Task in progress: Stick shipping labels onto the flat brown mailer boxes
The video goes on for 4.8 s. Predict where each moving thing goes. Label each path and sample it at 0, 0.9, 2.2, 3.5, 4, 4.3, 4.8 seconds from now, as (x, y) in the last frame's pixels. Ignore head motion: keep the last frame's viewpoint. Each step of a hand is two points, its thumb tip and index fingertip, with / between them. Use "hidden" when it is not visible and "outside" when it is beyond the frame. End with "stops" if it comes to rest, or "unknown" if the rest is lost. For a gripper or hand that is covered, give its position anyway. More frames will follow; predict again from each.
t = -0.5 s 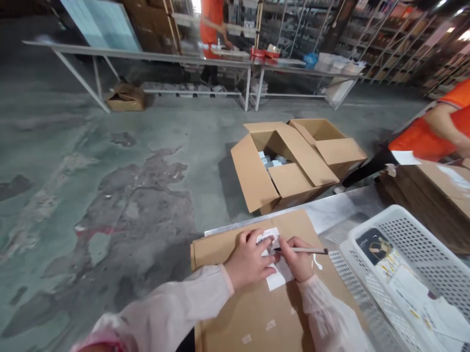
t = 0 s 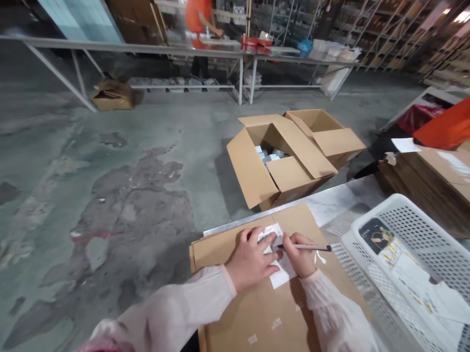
pen: (305, 247) (306, 245) (308, 245) (316, 245) stops
right hand: (284, 234)/(286, 249) (286, 234)/(292, 252) (288, 232)/(295, 250) (294, 231)/(301, 250) stops

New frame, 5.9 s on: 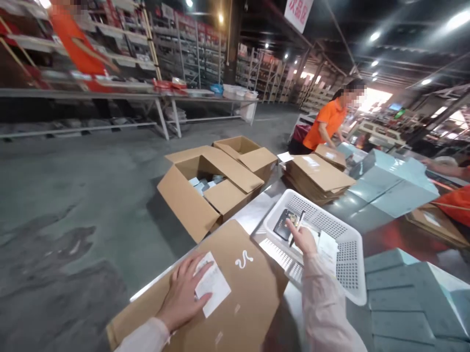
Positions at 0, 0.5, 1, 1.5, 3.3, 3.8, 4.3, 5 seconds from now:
pen: (297, 227) (310, 244) (310, 244) hidden hidden hidden hidden hidden
strip of white shipping labels: (211, 284) (223, 306) (291, 346) outside outside outside hidden outside
flat brown mailer box: (209, 303) (209, 303) (209, 303) (209, 303) (209, 303) (207, 336) outside outside
white shipping label: hidden hidden hidden hidden (201, 321) outside outside outside
left hand: (201, 289)/(212, 265) (226, 285)/(220, 287) (289, 331)/(280, 312) outside outside (157, 338)/(172, 323) outside outside
right hand: (286, 220)/(292, 236) (230, 309)/(229, 292) (307, 343)/(296, 344) outside (162, 349)/(196, 311) outside unknown

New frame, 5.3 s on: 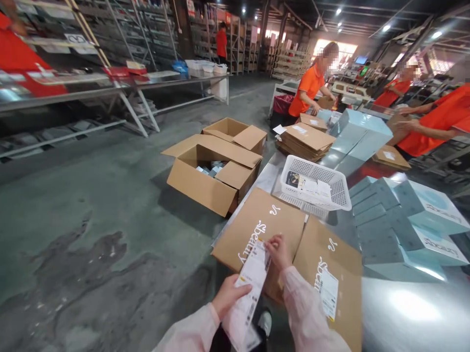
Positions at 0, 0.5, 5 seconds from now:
strip of white shipping labels: (242, 311) hidden (224, 217)
white shipping label: (256, 262) (259, 250) hidden
right hand: (265, 244)/(266, 247) (235, 293)/(239, 264) unknown

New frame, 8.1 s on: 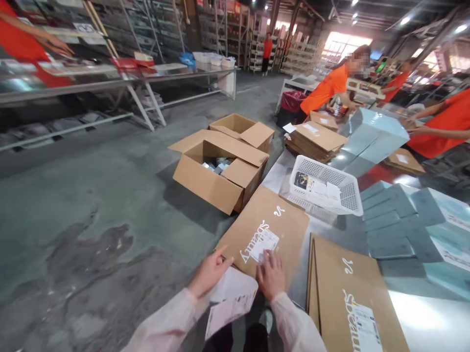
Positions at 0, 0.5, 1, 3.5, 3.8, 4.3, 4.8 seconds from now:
strip of white shipping labels: (231, 296) (223, 271) (251, 346) (234, 257) (269, 310) (190, 290) outside
flat brown mailer box: (264, 238) (265, 240) hidden (327, 288) stops
flat brown mailer box: hidden hidden (270, 251) (264, 246) (345, 309) outside outside
white shipping label: (264, 245) (263, 247) hidden (356, 335) hidden hidden hidden
white shipping label: hidden hidden hidden (261, 257) (347, 323) outside outside
left hand: (231, 258)/(228, 250) (237, 241)/(228, 237) (267, 328)/(266, 303) (240, 239)/(240, 237) (273, 292)/(266, 284) unknown
right hand: (260, 263)/(266, 250) (278, 283)/(288, 272) unknown

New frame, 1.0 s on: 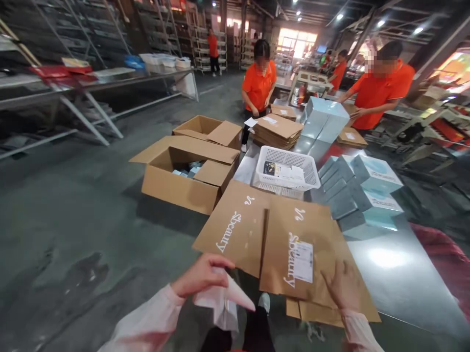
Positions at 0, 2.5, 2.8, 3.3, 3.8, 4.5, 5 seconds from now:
strip of white shipping labels: (222, 299) (210, 244) (235, 269) (151, 263) (209, 314) (214, 308) (183, 322)
flat brown mailer box: (234, 227) (240, 230) (309, 259) (335, 285) stops
white shipping label: hidden (237, 240) (310, 269) (346, 304) stops
white shipping label: hidden hidden hidden hidden hidden (257, 308) (253, 266)
left hand: (234, 282)/(236, 267) (213, 227)/(214, 226) (235, 254)/(234, 253) unknown

